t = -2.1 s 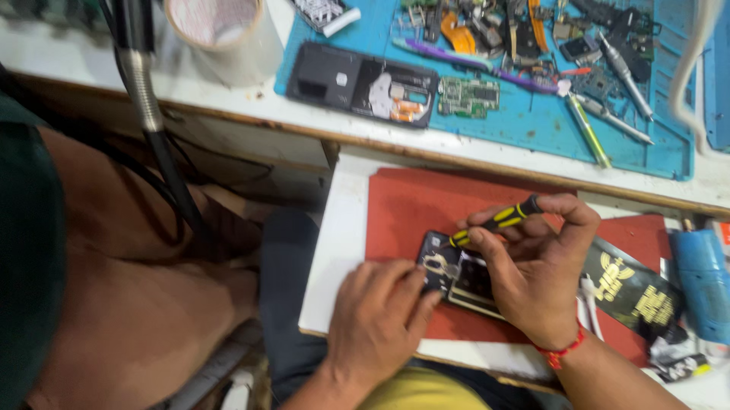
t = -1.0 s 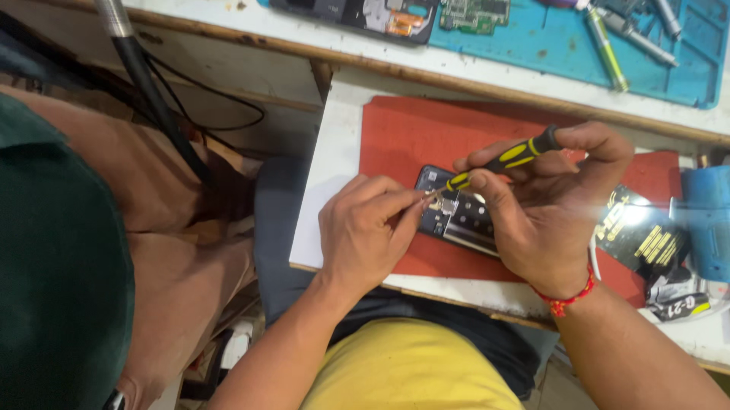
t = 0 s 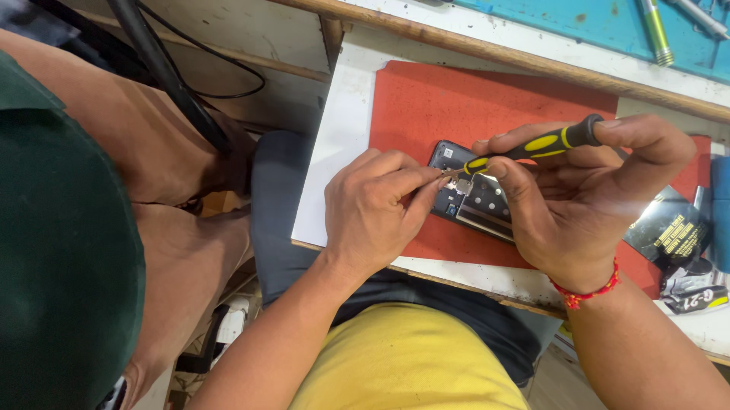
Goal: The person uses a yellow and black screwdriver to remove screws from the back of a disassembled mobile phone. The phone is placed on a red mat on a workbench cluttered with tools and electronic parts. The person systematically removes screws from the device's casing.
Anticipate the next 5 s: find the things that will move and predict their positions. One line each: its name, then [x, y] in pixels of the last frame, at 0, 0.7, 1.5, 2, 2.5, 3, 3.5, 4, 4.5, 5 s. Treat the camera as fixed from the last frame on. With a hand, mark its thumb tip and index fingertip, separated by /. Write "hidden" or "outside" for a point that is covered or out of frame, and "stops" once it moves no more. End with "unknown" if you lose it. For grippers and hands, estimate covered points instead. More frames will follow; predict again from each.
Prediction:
yellow and black screwdriver: [527, 149] [525, 144] [520, 143] [515, 141] [518, 143] [524, 141] [522, 146] [522, 149] [511, 144] [514, 139]
left hand: [440, 181]/[438, 177] [433, 194]/[425, 178] [430, 190]/[425, 166] [430, 186]/[428, 164] [433, 183]/[433, 160] [438, 174]/[435, 168] [439, 175]/[432, 170] [436, 177]/[431, 171] [438, 180]/[430, 168] [429, 186]/[420, 178]
right hand: [499, 159]/[593, 127] [498, 152]/[591, 126] [492, 155]/[578, 132] [494, 159]/[574, 126] [498, 158]/[578, 125] [500, 157]/[589, 122] [494, 162]/[580, 130] [493, 164]/[583, 133] [492, 158]/[571, 131] [487, 153]/[569, 123]

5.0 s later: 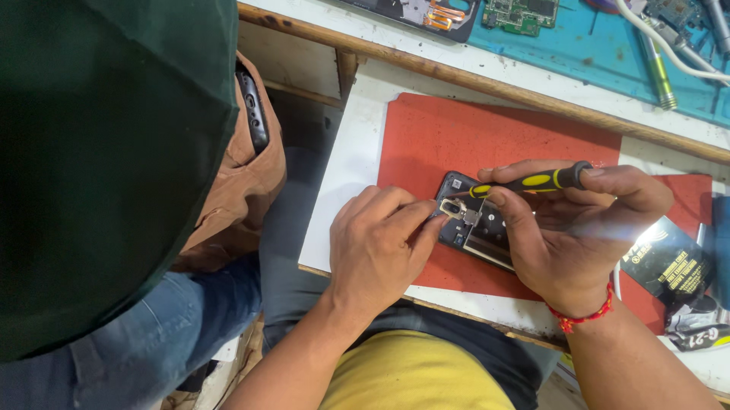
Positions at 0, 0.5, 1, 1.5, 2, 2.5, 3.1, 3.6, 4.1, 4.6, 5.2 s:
yellow and black screwdriver: [527, 183] [485, 212] [517, 173] [496, 176] [496, 193] [498, 196] [509, 172] [515, 161] hidden hidden hidden
left hand: [442, 220]/[433, 212] [440, 220]/[431, 210] [426, 212]/[425, 201] [417, 206]/[416, 194] [410, 203]/[412, 194] [404, 200]/[403, 191] [423, 205]/[422, 198] [421, 202]/[421, 197] stops
right hand: [499, 193]/[582, 175] [460, 222]/[507, 217] [468, 187]/[501, 146] [472, 207]/[459, 154] [488, 221]/[469, 175] [488, 222]/[481, 192] [478, 197]/[500, 153] [475, 187]/[496, 139] outside outside outside

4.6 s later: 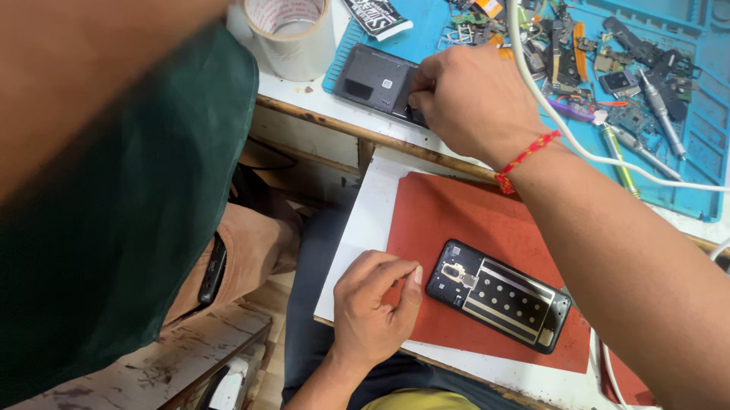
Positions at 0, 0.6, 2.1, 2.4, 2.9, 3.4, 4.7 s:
yellow and black screwdriver: hidden hidden hidden hidden hidden [580, 311] [536, 329]
left hand: [416, 272]/[413, 265] [416, 272]/[414, 267] [428, 309]/[424, 285] [426, 309]/[423, 286] [424, 309]/[421, 287] [427, 311]/[425, 291] [436, 311]/[430, 287]
right hand: [417, 98]/[412, 90] [413, 94]/[418, 101] [466, 309]/[465, 296] [466, 311]/[462, 296] [475, 312]/[460, 301] [577, 314]/[599, 305] [521, 325]/[590, 339]

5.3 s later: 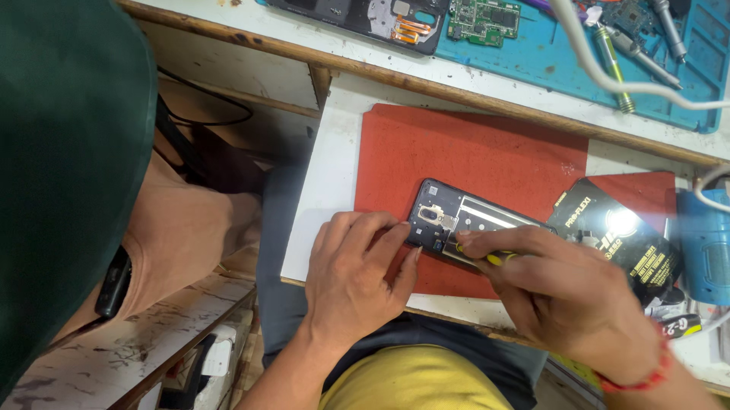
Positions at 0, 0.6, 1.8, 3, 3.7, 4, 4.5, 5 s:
left hand: [412, 255]/[404, 230] [408, 254]/[405, 229] [410, 254]/[410, 230] [394, 252]/[389, 232] [381, 250]/[377, 234] [343, 242]/[341, 222] [347, 241]/[347, 226] [347, 243]/[347, 228]
right hand: [486, 270]/[500, 276] [478, 260]/[477, 223] [467, 263]/[471, 231] [343, 5]/outside outside [432, 226]/[427, 213] [420, 258]/[419, 246] [430, 267]/[409, 246]

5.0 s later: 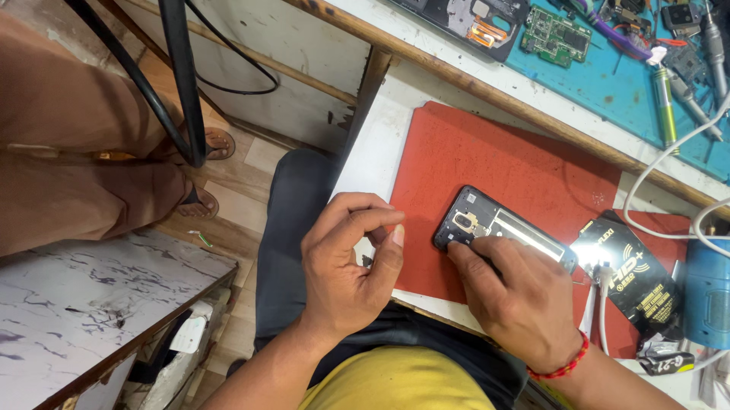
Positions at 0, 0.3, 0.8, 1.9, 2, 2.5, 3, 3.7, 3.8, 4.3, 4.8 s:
yellow and black screwdriver: hidden hidden [619, 188] [535, 284] [534, 283] [513, 283] [503, 269] [491, 251] [490, 249] [518, 249] hidden
right hand: [468, 269]/[453, 244] [468, 265]/[452, 245] [626, 177]/[668, 174] [512, 282]/[597, 296] [510, 281]/[595, 292] [483, 285]/[543, 302] [508, 280]/[499, 250] [511, 275]/[511, 253] [501, 270]/[511, 243] [497, 254]/[526, 221] [494, 18]/[498, 12]

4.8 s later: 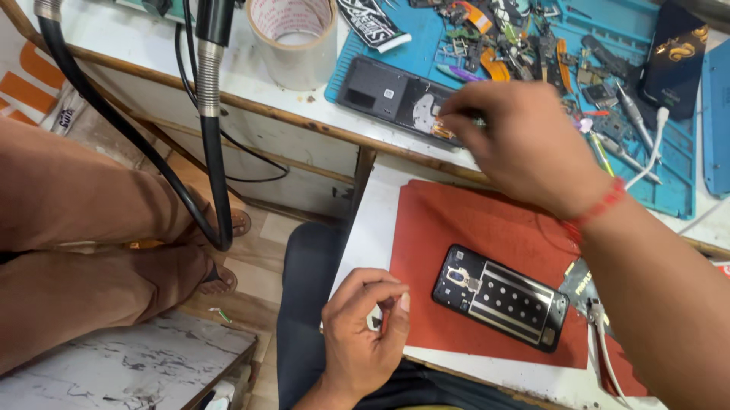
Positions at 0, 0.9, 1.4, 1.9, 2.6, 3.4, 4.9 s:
yellow and black screwdriver: hidden hidden hidden hidden hidden [536, 234] [490, 227]
left hand: [405, 295]/[406, 287] [403, 290]/[403, 279] [407, 292]/[407, 284] [406, 291]/[406, 283] [407, 290]/[407, 282] [410, 290]/[410, 284] [456, 327]/[448, 329]
right hand: [448, 122]/[451, 116] [401, 97]/[405, 92] [471, 250]/[476, 242] [469, 260]/[463, 244] [513, 232]/[505, 221] [517, 241]/[582, 224] [477, 242]/[484, 209]

